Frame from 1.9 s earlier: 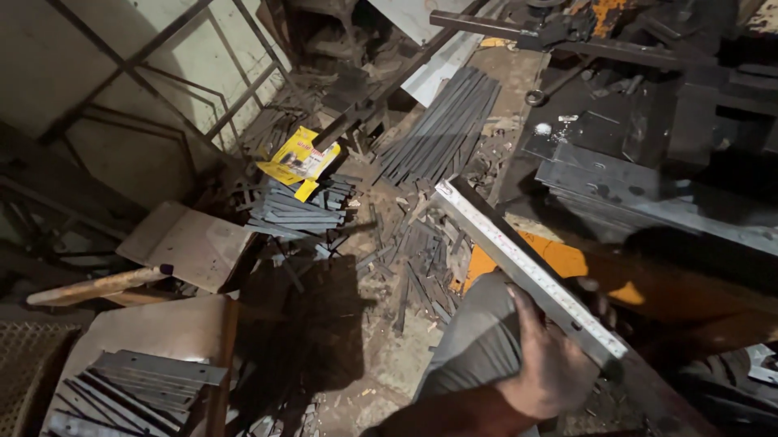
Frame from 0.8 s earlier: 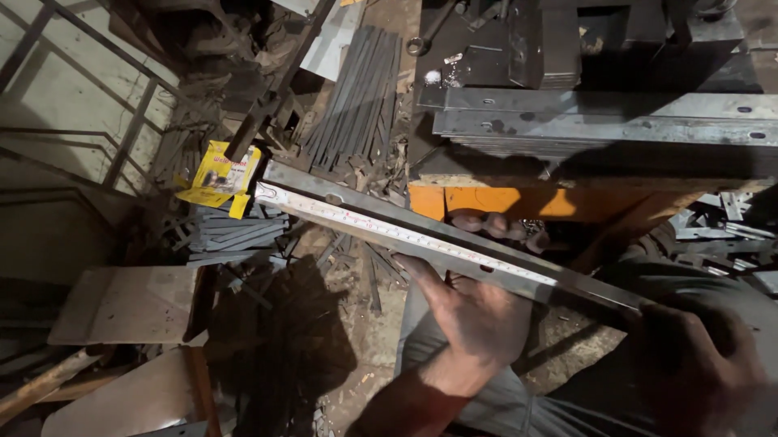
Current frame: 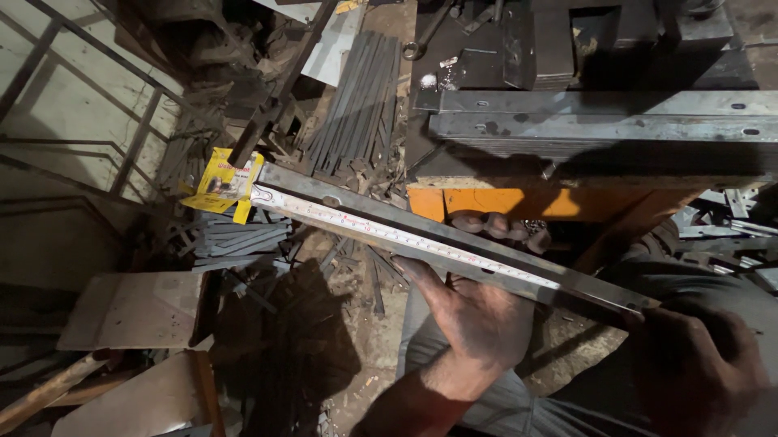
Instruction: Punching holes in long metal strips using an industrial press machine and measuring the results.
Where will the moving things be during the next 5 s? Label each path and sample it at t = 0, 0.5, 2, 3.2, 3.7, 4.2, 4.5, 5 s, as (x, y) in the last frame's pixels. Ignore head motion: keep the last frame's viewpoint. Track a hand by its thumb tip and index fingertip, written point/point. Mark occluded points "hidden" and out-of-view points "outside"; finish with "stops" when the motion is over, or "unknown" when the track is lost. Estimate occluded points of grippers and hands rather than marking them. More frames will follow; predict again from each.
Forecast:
dark slotted metal strip: (452, 245) (452, 245) (452, 246) (453, 247) (453, 247) (454, 243) (452, 251) (376, 258)
orange tape measure: (456, 252) (456, 254) (456, 253) (457, 253) (456, 253) (466, 208) (594, 250) (570, 288)
left hand: (402, 261)/(471, 229) (400, 261)/(470, 231) (400, 261)/(469, 231) (399, 262)/(471, 233) (398, 261)/(470, 232) (403, 257)/(468, 223) (394, 247)/(459, 226) (350, 258)/(370, 231)
right hand: (639, 323)/(661, 319) (639, 323)/(663, 316) (641, 325)/(665, 320) (639, 330)/(666, 319) (638, 323)/(660, 320) (644, 317)/(665, 312) (646, 313)/(649, 312) (612, 246)/(600, 234)

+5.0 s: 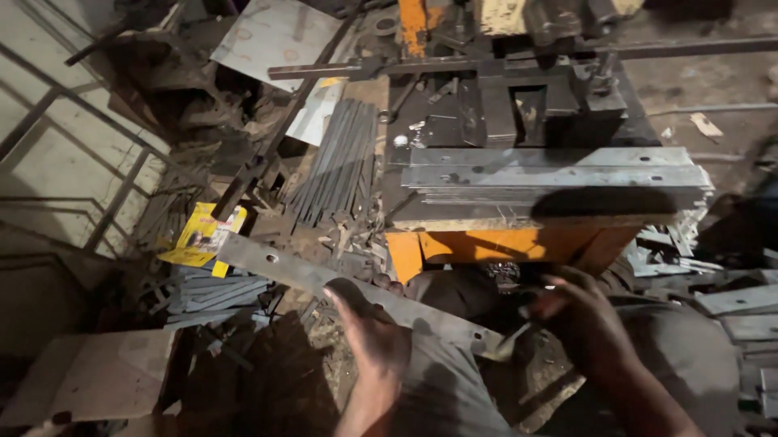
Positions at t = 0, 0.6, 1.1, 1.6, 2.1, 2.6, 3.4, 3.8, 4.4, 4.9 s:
dark slotted metal strip: (359, 297) (362, 324) (330, 243) (307, 138) (307, 121) (262, 114) (297, 113) (240, 122) (251, 121) (254, 133)
orange tape measure: (535, 318) (389, 194) (387, 187) stops
left hand: (335, 297)/(353, 274) (316, 320)/(340, 306) (302, 249)/(338, 231) (343, 125)/(357, 117) (322, 116)/(331, 98) (347, 100)/(350, 91) (285, 146)/(313, 103) (324, 118)/(340, 99) (340, 103)/(332, 89) (336, 97)/(327, 86)
right hand: (564, 277)/(555, 268) (384, 217)/(378, 207) (411, 320)/(413, 269) (313, 171)/(316, 169) (303, 149)/(306, 149) (272, 146)/(276, 141) (285, 132)/(306, 114) (270, 159)/(277, 142) (274, 155)/(282, 142) (278, 169)/(293, 150)

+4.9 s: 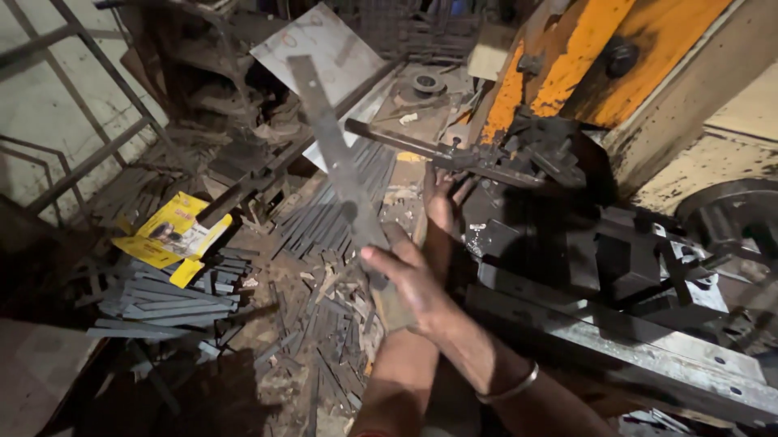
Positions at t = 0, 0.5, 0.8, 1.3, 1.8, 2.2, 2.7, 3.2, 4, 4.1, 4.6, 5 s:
dark slotted metal strip: (350, 194) (589, 396) outside hidden hidden hidden hidden hidden hidden hidden hidden hidden
gray slotted metal strip: (620, 345) (620, 345) (620, 345) (620, 345) (605, 338) (677, 377) (641, 232) (627, 220) stops
left hand: (448, 181)/(432, 159) (389, 184)/(400, 182) (373, 238)/(375, 221) (386, 304)/(381, 302) (552, 391)/(553, 384) (597, 362)/(592, 355) (518, 189)/(524, 188) (544, 191)/(542, 196) (544, 185)/(546, 197) (541, 183)/(542, 190) stops
right hand: (369, 252)/(383, 225) outside outside outside (701, 376)/(705, 348) outside (777, 282)/outside (724, 263)/(740, 249) (721, 263)/(740, 251) (725, 258)/(748, 250) (733, 259)/(747, 247) (742, 262)/(752, 249)

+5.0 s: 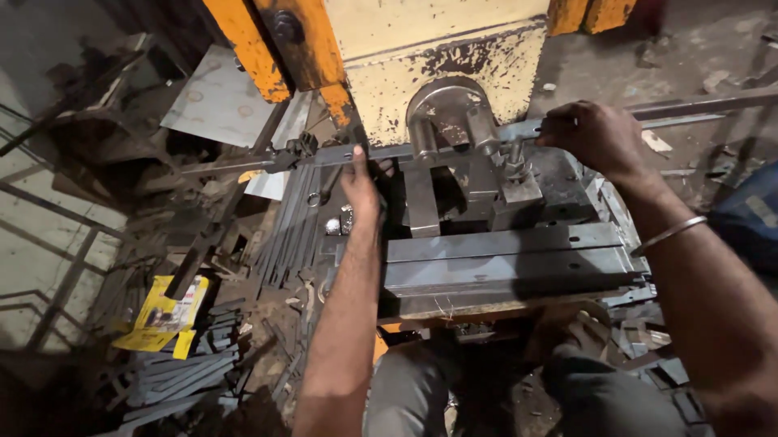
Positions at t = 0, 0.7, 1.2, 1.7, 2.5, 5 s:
gray slotted metal strip: (438, 144) (445, 139) (440, 136) (436, 145) (359, 392) (392, 380)
left hand: (355, 149)/(366, 152) (361, 146)/(372, 151) (363, 148)/(375, 153) (355, 166)/(366, 163) (285, 408)/(313, 410) (314, 431)/(350, 374)
right hand: (537, 138)/(545, 120) (540, 137)/(549, 118) (550, 127)/(553, 111) (554, 130)/(557, 103) (387, 351)/(393, 314) unknown

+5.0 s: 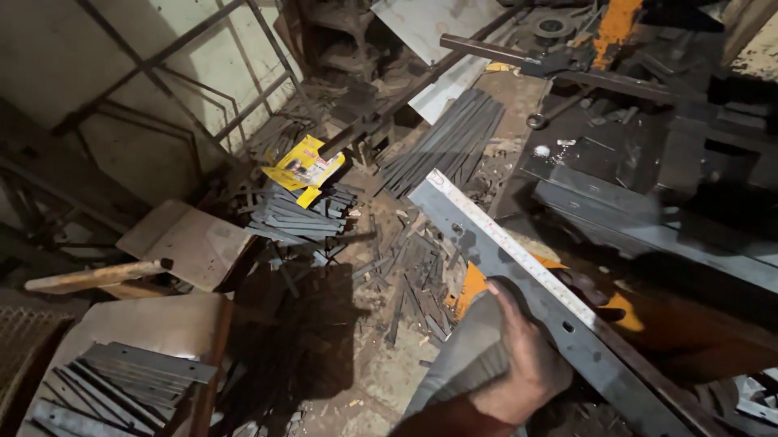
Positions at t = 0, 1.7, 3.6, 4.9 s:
gray slotted metal strip: (541, 303) (570, 312) (560, 312) (559, 315)
left hand: (487, 287)/(541, 264) (475, 280)/(571, 274) (469, 283)/(559, 279) (463, 283)/(560, 280)

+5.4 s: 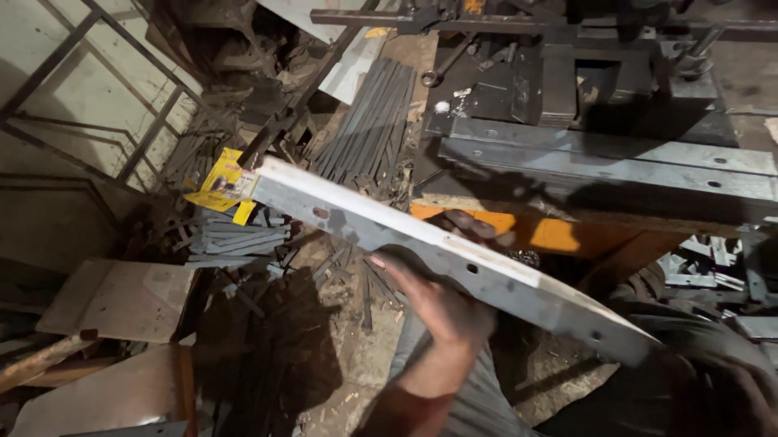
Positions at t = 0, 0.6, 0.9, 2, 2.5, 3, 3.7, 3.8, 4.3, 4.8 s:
orange tape measure: (468, 249) (527, 335) (534, 283) hidden hidden hidden (458, 281) stops
gray slotted metal strip: (456, 260) (406, 267) (448, 297) (449, 278) (455, 286) (441, 268) (452, 271) stops
left hand: (367, 266)/(427, 225) (411, 281)/(367, 273) (462, 317)/(455, 262) (382, 271)/(416, 236) (389, 266)/(446, 247) (372, 265)/(430, 235) (364, 266)/(432, 243) (365, 265)/(433, 244) (364, 269)/(433, 244) (362, 272)/(432, 245)
right hand: (701, 378)/(706, 360) (532, 294)/(515, 291) (545, 243)/(528, 237) unknown

